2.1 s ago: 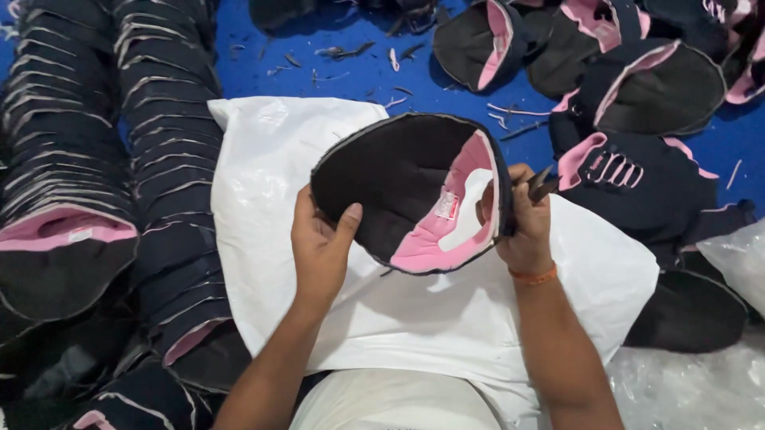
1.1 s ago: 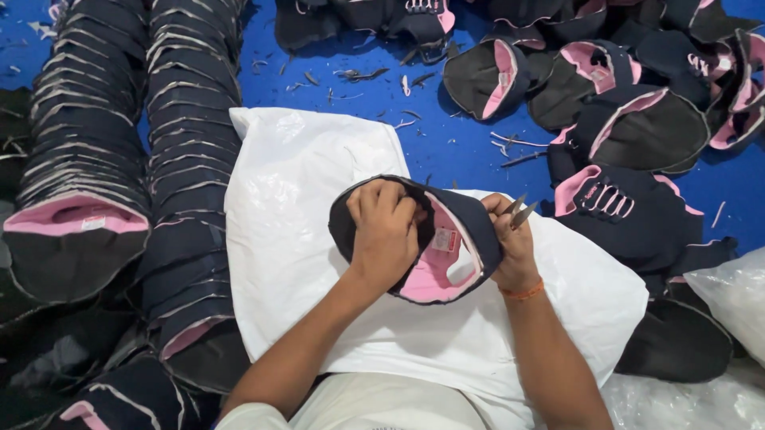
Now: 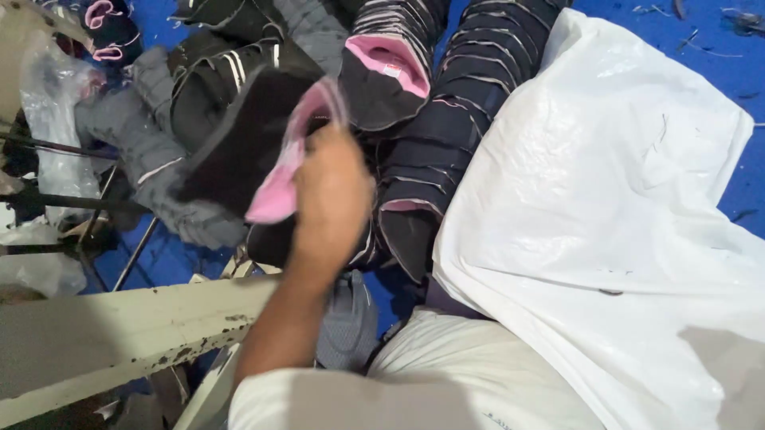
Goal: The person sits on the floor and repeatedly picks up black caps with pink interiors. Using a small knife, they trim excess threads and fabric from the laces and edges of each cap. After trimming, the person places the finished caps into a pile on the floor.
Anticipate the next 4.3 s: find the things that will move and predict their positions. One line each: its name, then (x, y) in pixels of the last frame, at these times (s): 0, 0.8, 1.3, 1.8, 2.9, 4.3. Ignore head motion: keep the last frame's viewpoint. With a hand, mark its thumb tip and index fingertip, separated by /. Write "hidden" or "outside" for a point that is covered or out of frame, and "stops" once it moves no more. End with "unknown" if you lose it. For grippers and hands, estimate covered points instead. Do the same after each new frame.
black cap with pink lining: outside outside outside outside (761, 341) (760, 300)

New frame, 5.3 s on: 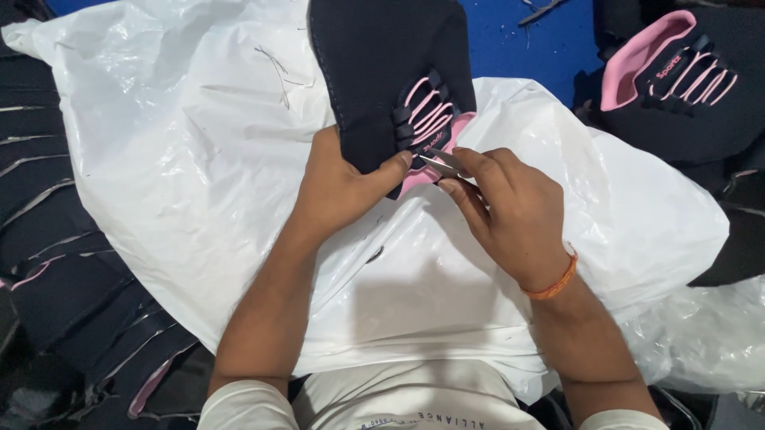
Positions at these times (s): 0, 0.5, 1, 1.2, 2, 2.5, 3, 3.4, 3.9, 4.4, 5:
black cap with pink lining: (392, 86) (406, 89) (416, 95) (416, 96) (418, 94) (417, 101) (398, 96) (394, 91) (399, 90) (396, 87) (387, 84)
red-handled thread snips: (452, 167) (447, 168) (441, 173) (440, 173) (439, 174) (447, 182) (457, 179) (445, 177) (439, 176) stops
left hand: (406, 159)/(401, 156) (403, 164)/(399, 157) (407, 172)/(402, 161) (406, 171)/(401, 162) (404, 173)/(399, 164) (402, 182)/(400, 160) (403, 171)/(400, 157) (405, 160)/(403, 139) (406, 163)/(402, 147) (407, 162)/(404, 145) (403, 156)/(397, 140)
right hand: (440, 183)/(457, 152) (440, 186)/(453, 157) (442, 190)/(449, 165) (441, 191)/(448, 166) (440, 191)/(449, 165) (439, 202)/(460, 167) (444, 194)/(472, 162) (434, 199)/(457, 168) (437, 198)/(457, 167) (438, 189)/(456, 166) (436, 190)/(457, 163)

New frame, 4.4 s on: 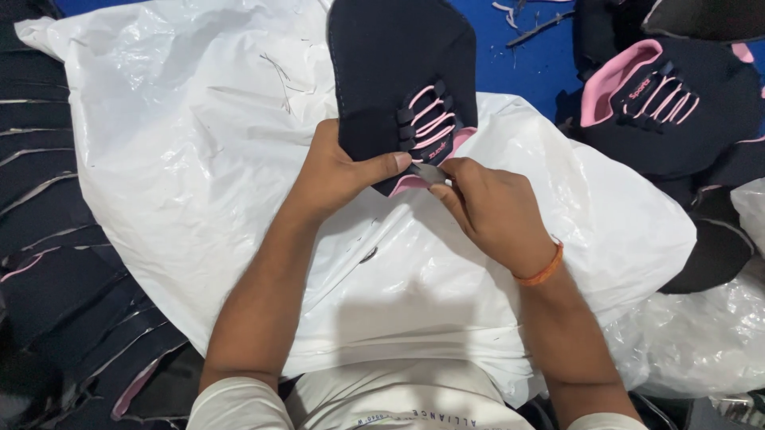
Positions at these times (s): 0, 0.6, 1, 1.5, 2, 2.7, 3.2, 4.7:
black cap with pink lining: (403, 88) (396, 84) (396, 84) (392, 80) (385, 75) (392, 80) (397, 88) (414, 112)
red-handled thread snips: (433, 174) (435, 173) (437, 173) (475, 165) (480, 164) (473, 165) (524, 168) (578, 130)
left hand: (406, 162)/(403, 147) (403, 157)/(397, 142) (401, 158)/(395, 140) (393, 159)/(390, 118) (385, 168)/(373, 100) (392, 176)/(380, 124) (390, 178)/(378, 111) (389, 164)/(399, 151)
right hand: (433, 190)/(450, 169) (431, 191)/(451, 167) (434, 190)/(452, 166) (466, 175)/(481, 159) (465, 173)/(486, 156) (468, 177)/(481, 164) (503, 168)/(525, 149) (537, 122)/(539, 101)

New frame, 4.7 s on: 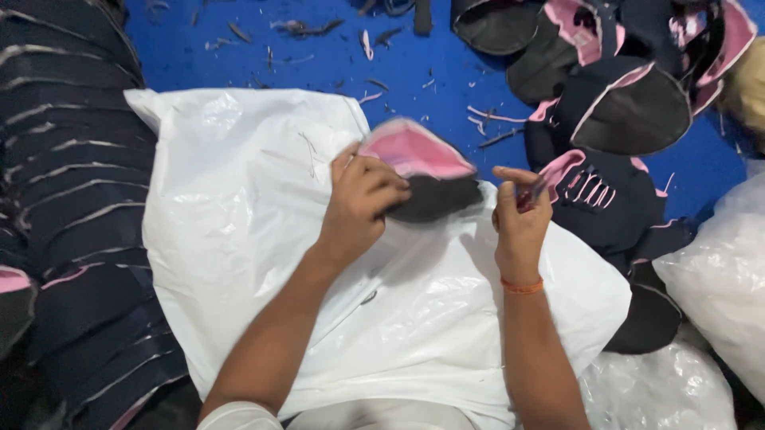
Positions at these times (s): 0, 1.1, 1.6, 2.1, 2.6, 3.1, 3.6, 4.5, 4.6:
black cap with pink lining: (416, 171) (453, 182) (450, 179) (461, 174) (435, 171) (381, 235) (446, 243) (458, 258) (456, 255)
red-handled thread snips: (531, 195) (529, 187) (526, 182) (533, 195) (496, 204) (495, 211) (549, 192) (572, 214) (571, 211)
left hand: (395, 208)/(404, 197) (422, 215)/(406, 215) (416, 207)/(405, 209) (397, 196)/(426, 167) (418, 201)/(427, 185) (454, 267)/(437, 257) (370, 230)/(331, 183) (373, 235)/(361, 201) (372, 233)/(360, 199)
right hand: (502, 187)/(502, 175) (481, 203)/(481, 176) (480, 198)/(479, 165) (489, 196)/(496, 172) (442, 201)/(461, 183) (464, 218)/(467, 183) (553, 211)/(512, 180) (578, 251)/(521, 212) (575, 248)/(520, 211)

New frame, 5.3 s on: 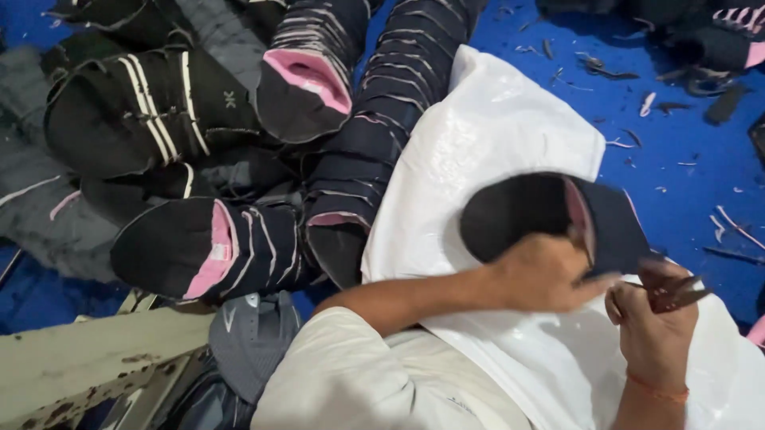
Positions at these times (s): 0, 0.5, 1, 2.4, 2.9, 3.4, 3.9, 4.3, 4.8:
black cap with pink lining: (555, 222) (278, 122) (287, 111) (343, 139) stops
black cap with pink lining: hidden hidden hidden outside outside (686, 190) (678, 272) (675, 270) (689, 266)
red-handled thread snips: (677, 295) (662, 285) (668, 288) (759, 311) (709, 318) (736, 301) (757, 340) (757, 331) outside
left hand: (604, 282)/(567, 270) (326, 81)/(316, 99) (343, 82)/(322, 87) outside (656, 60)/(679, 23) (640, 205)/(668, 198) (629, 245)/(651, 227) (631, 265)/(644, 245) (637, 267)/(651, 245)
right hand: (636, 289)/(650, 263) (621, 278)/(620, 270) (627, 278)/(625, 268) (712, 289)/(707, 287) (679, 300)/(669, 300) (703, 288)/(685, 284) (689, 315)/(709, 323) (700, 309)/(713, 319) (710, 313)/(723, 318)

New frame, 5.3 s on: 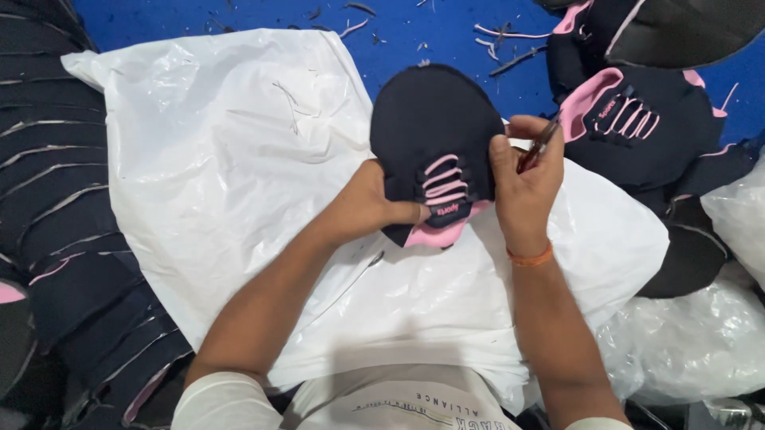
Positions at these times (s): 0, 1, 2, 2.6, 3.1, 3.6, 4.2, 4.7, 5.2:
black cap with pink lining: (435, 153) (412, 123) (406, 125) (409, 129) (411, 128) (405, 122) (408, 124) (432, 169) (435, 182)
red-handled thread snips: (539, 145) (425, 186) (443, 199) (428, 203) (436, 199) (446, 194) (457, 188) (513, 166) (510, 175)
left hand: (423, 217)/(429, 188) (395, 190)/(389, 185) (391, 200)/(399, 166) (395, 199)/(399, 167) (398, 197)/(402, 166) (396, 193)/(399, 155) (387, 149)/(393, 137) (390, 169)/(408, 159) (401, 182)/(421, 156)
right hand: (495, 142)/(511, 128) (426, 201)/(436, 177) (438, 216)/(453, 192) (426, 217)/(446, 198) (429, 216)/(450, 191) (438, 210)/(458, 188) (449, 198)/(463, 187) (470, 189)/(460, 140) (474, 203)/(460, 137)

